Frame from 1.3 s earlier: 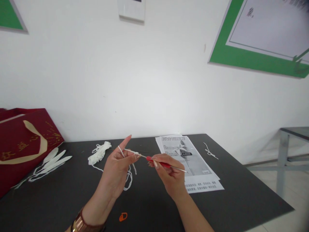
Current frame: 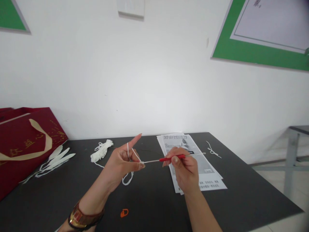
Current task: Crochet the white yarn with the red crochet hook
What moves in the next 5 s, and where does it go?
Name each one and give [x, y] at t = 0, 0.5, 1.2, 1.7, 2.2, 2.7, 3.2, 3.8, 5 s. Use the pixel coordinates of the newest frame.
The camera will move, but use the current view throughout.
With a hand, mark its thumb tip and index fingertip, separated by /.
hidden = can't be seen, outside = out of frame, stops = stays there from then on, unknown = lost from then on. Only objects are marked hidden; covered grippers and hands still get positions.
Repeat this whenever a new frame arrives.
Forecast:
red crochet hook: [171, 159] [158, 154] [156, 154] [155, 154] [154, 155] [155, 155] [157, 154] [155, 160] [166, 159]
white yarn being crocheted: [141, 162] [144, 157] [144, 156] [144, 156] [143, 158] [143, 156] [144, 155] [140, 157] [134, 162]
left hand: [145, 164]/[140, 135] [148, 157]/[137, 133] [147, 156]/[141, 135] [148, 157]/[141, 134] [146, 158]/[136, 131] [146, 156]/[138, 133] [145, 155]/[132, 133] [141, 158]/[141, 136] [135, 163]/[137, 133]
right hand: [173, 156]/[169, 158] [161, 149]/[158, 151] [159, 149]/[156, 152] [158, 150]/[155, 151] [157, 151]/[153, 152] [159, 149]/[155, 151] [160, 150]/[156, 151] [156, 161]/[152, 158] [169, 158]/[165, 159]

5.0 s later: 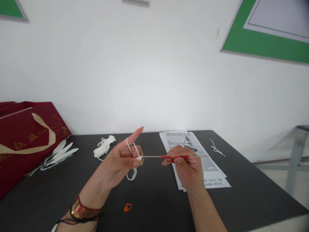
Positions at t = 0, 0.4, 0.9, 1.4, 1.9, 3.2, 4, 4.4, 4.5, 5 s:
red crochet hook: [173, 157] [173, 160] [172, 161] [173, 165] [175, 164] [174, 163] [175, 157] [174, 155] [173, 155] [172, 152]
white yarn being crocheted: [139, 159] [137, 165] [136, 170] [138, 172] [139, 172] [139, 169] [143, 160] [145, 159] [145, 159] [146, 154]
left hand: [141, 160]/[141, 130] [139, 167]/[146, 135] [138, 175]/[150, 142] [137, 178]/[155, 151] [139, 177]/[155, 152] [139, 174]/[155, 153] [148, 163]/[152, 142] [151, 160]/[150, 136] [151, 160]/[150, 137] [150, 154]/[138, 126]
right hand: [176, 156]/[172, 157] [177, 158]/[173, 159] [175, 160]/[171, 159] [176, 166]/[174, 165] [178, 165]/[174, 164] [176, 164]/[173, 164] [176, 158]/[175, 156] [175, 155]/[174, 154] [175, 155]/[174, 154] [174, 149]/[170, 150]

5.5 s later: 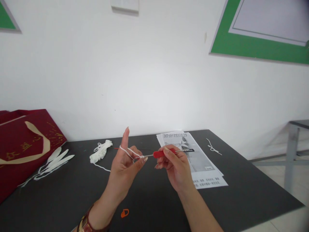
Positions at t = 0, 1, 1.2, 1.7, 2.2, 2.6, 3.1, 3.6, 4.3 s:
white yarn being crocheted: [142, 157] [135, 154] [134, 154] [134, 157] [135, 157] [136, 157] [137, 159] [136, 163] [136, 157]
left hand: [147, 157]/[128, 130] [137, 156]/[132, 131] [136, 155]/[131, 131] [136, 158]/[132, 131] [138, 158]/[131, 131] [140, 157]/[131, 131] [140, 161]/[135, 134] [137, 165]/[141, 139] [142, 156]/[139, 136]
right hand: [165, 148]/[162, 151] [161, 154]/[159, 152] [164, 152]/[161, 151] [166, 152]/[163, 152] [167, 157]/[166, 156] [167, 152]/[166, 152] [169, 152]/[168, 152] [169, 155]/[169, 154] [163, 149]/[162, 151]

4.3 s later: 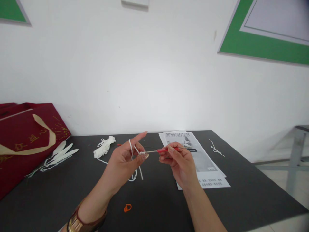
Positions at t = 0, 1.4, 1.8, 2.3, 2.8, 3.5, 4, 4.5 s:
red crochet hook: [167, 150] [164, 151] [162, 150] [162, 149] [162, 152] [161, 153] [166, 152] [170, 151]
left hand: [148, 153]/[145, 133] [153, 153]/[144, 131] [152, 152]/[141, 132] [150, 152]/[143, 133] [149, 150]/[129, 130] [149, 152]/[137, 127] stops
right hand: [169, 146]/[168, 149] [167, 144]/[166, 150] [166, 144]/[166, 151] [168, 144]/[166, 149] [163, 152]/[160, 152] [164, 152]/[160, 151] [170, 149]/[166, 150] [173, 147]/[170, 149]

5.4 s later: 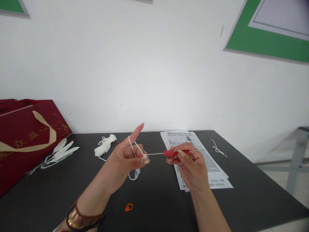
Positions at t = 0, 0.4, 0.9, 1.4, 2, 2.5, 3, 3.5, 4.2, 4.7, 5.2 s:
red crochet hook: [175, 153] [170, 151] [171, 151] [174, 149] [179, 151] [177, 153] [169, 148] [174, 150] [167, 150] [164, 154] [171, 149]
white yarn being crocheted: [145, 156] [145, 151] [149, 155] [149, 153] [148, 152] [147, 149] [144, 147] [149, 151] [149, 152] [147, 151] [150, 158]
left hand: [149, 159]/[142, 126] [150, 152]/[130, 120] [154, 155]/[134, 121] [153, 152]/[143, 126] [151, 151]/[139, 126] [151, 150]/[130, 122] [148, 148]/[119, 123] [153, 150]/[124, 122] [154, 150]/[128, 126] [149, 152]/[141, 126] [154, 156]/[144, 129]
right hand: [178, 151]/[177, 151] [174, 148]/[169, 148] [175, 144]/[172, 149] [178, 143]/[174, 147] [184, 146]/[178, 150] [182, 149]/[177, 150] [173, 144]/[169, 147] [176, 143]/[173, 147] [170, 148]/[165, 148] [166, 154]/[162, 151] [176, 145]/[173, 146]

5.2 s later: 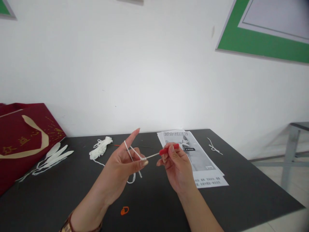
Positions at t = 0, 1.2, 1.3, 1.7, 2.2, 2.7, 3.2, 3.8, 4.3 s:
red crochet hook: [165, 150] [158, 152] [159, 153] [165, 151] [161, 153] [157, 159] [162, 158] [165, 155] [170, 155]
white yarn being crocheted: [143, 160] [144, 160] [145, 161] [143, 163] [143, 164] [145, 163] [145, 161] [144, 165] [145, 167]
left hand: [147, 158]/[138, 131] [148, 159]/[142, 134] [148, 160]/[142, 135] [149, 163]/[141, 136] [149, 163]/[138, 133] [151, 164]/[144, 134] [149, 162]/[142, 134] [149, 167]/[144, 137] [152, 169]/[145, 138]
right hand: [170, 146]/[166, 147] [161, 148]/[159, 148] [163, 148]/[161, 149] [168, 147]/[169, 150] [165, 149]/[165, 149] [156, 158]/[150, 156] [160, 157]/[154, 156] [166, 150]/[159, 159] [169, 152]/[163, 162]

